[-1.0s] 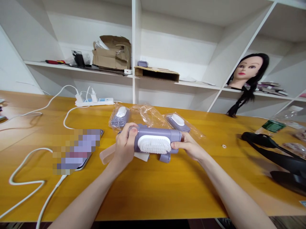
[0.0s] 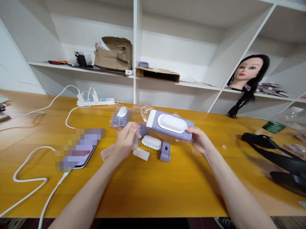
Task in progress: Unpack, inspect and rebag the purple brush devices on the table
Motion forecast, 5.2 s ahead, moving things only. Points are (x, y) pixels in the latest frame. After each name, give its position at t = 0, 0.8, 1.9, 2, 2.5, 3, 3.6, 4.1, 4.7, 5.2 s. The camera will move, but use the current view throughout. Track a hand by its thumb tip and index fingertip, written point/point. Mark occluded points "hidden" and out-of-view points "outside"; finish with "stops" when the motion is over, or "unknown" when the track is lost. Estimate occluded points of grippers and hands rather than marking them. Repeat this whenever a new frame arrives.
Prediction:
purple brush device with white bristles: (171, 125) (172, 127) (155, 135) (156, 132) (160, 128) (144, 133) (147, 135) (145, 131) (148, 136) (146, 132)
translucent plastic cap: (135, 140) (156, 169) stops
white ribbed roller: (151, 118) (152, 121) (132, 131) (134, 122) (145, 110) (123, 119) (128, 124) (125, 117) (128, 130) (126, 118)
left hand: (137, 126)/(141, 128) (142, 169)/(153, 166) (131, 126)/(135, 124) (129, 124)/(137, 120) (136, 127)/(147, 126) (141, 129)/(139, 123) (149, 137)/(145, 132) (146, 135)/(139, 126) (158, 150)/(148, 137) (161, 148)/(148, 135)
right hand: (185, 128)/(180, 126) (184, 129)/(179, 126) (171, 139)/(167, 132) (171, 137)/(167, 131) (174, 143)/(172, 137) (170, 148)/(163, 129) (164, 149)/(161, 135) (162, 150)/(163, 135) (156, 157)/(158, 144) (155, 154)/(165, 152)

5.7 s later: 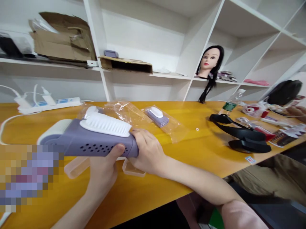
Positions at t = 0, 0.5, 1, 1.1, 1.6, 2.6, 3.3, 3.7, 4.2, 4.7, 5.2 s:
purple brush device with white bristles: (96, 137) (112, 130) (113, 131) (112, 129) (125, 126) (132, 132) (123, 145) (124, 143) (124, 146) (122, 144) (112, 155)
white ribbed roller: (54, 132) (75, 113) (74, 113) (70, 112) (114, 106) (154, 119) (137, 144) (138, 142) (137, 145) (134, 140) (124, 152)
left hand: (124, 140)/(114, 129) (125, 134)/(116, 128) (125, 133)/(113, 126) (130, 134)/(110, 125) (135, 139)/(126, 131) (141, 147)/(129, 117) (139, 151)/(133, 127) (137, 148)/(133, 125) (139, 150)/(135, 127) (137, 151)/(132, 125) (125, 167)/(129, 124)
right hand: (129, 151)/(129, 137) (127, 149)/(132, 147) (128, 149)/(133, 147) (128, 148)/(134, 145) (127, 150)/(129, 138) (154, 121)/(151, 121) (136, 130)/(148, 139) (137, 130)/(145, 136) (135, 131)/(149, 138) (138, 127)/(144, 134) (139, 154)/(126, 147)

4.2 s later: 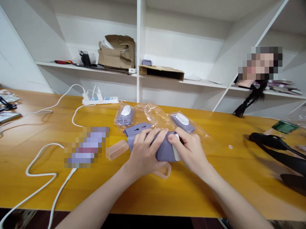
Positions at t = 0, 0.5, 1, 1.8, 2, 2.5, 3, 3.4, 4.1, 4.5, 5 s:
purple brush device with white bristles: (155, 146) (153, 143) (150, 151) (152, 180) (148, 184) (152, 181) (149, 164) (149, 161) (149, 138) stops
white ribbed roller: (175, 148) (169, 142) (169, 149) (172, 142) (176, 159) (178, 153) (185, 130) (183, 149) (182, 146) stops
left hand: (167, 153)/(166, 131) (165, 154)/(163, 129) (157, 165)/(166, 127) (164, 150)/(169, 155) (164, 153)/(168, 160) (165, 151)/(166, 162) (155, 129)/(153, 142) (150, 130)/(154, 138) (134, 125)/(138, 124) (136, 123)/(136, 125) (131, 123)/(131, 125)
right hand: (168, 134)/(180, 144) (171, 131)/(174, 139) (172, 156)/(164, 147) (169, 142)/(170, 153) (166, 148)/(169, 157) (173, 143)/(171, 152) (185, 118)/(179, 126) (176, 140)/(181, 146) (176, 131)/(175, 131) (162, 153)/(159, 139) (158, 159)/(155, 148)

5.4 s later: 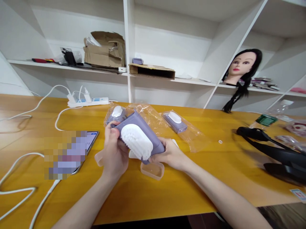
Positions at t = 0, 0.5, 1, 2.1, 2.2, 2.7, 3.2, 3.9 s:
purple brush device with white bristles: (139, 137) (144, 135) (148, 135) (140, 132) (141, 132) (145, 135) (139, 141) (137, 142)
left hand: (116, 125)/(118, 125) (121, 124)/(125, 121) (128, 129)/(131, 126) (140, 134)/(140, 125) (143, 136)/(142, 125) (141, 138)/(141, 125) (123, 137)/(148, 129) (116, 134)/(145, 131)
right hand: (150, 160)/(150, 150) (161, 143)/(160, 133) (160, 134)/(159, 134) (153, 147)/(153, 145) (153, 150)/(154, 148) (154, 159)/(153, 155) (148, 170)/(150, 167) (146, 170)/(153, 166)

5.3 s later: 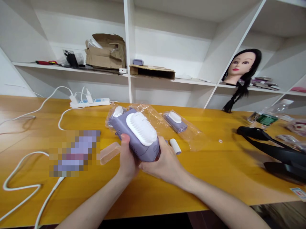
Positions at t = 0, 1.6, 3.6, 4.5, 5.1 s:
purple brush device with white bristles: (138, 134) (148, 127) (167, 136) (170, 140) (166, 144)
left hand: (124, 130)/(137, 124) (154, 146)/(144, 120) (162, 153)/(158, 142) (165, 155)/(163, 146) (161, 151)/(161, 136)

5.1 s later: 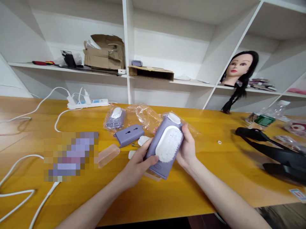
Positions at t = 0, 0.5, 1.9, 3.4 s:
purple brush device with white bristles: (165, 146) (164, 146) (151, 160) (150, 149)
left hand: (160, 154)/(160, 138) (156, 149)/(156, 136) unknown
right hand: (184, 122)/(164, 123) (180, 125)/(167, 124) (169, 158)/(160, 138) (163, 152)/(158, 137)

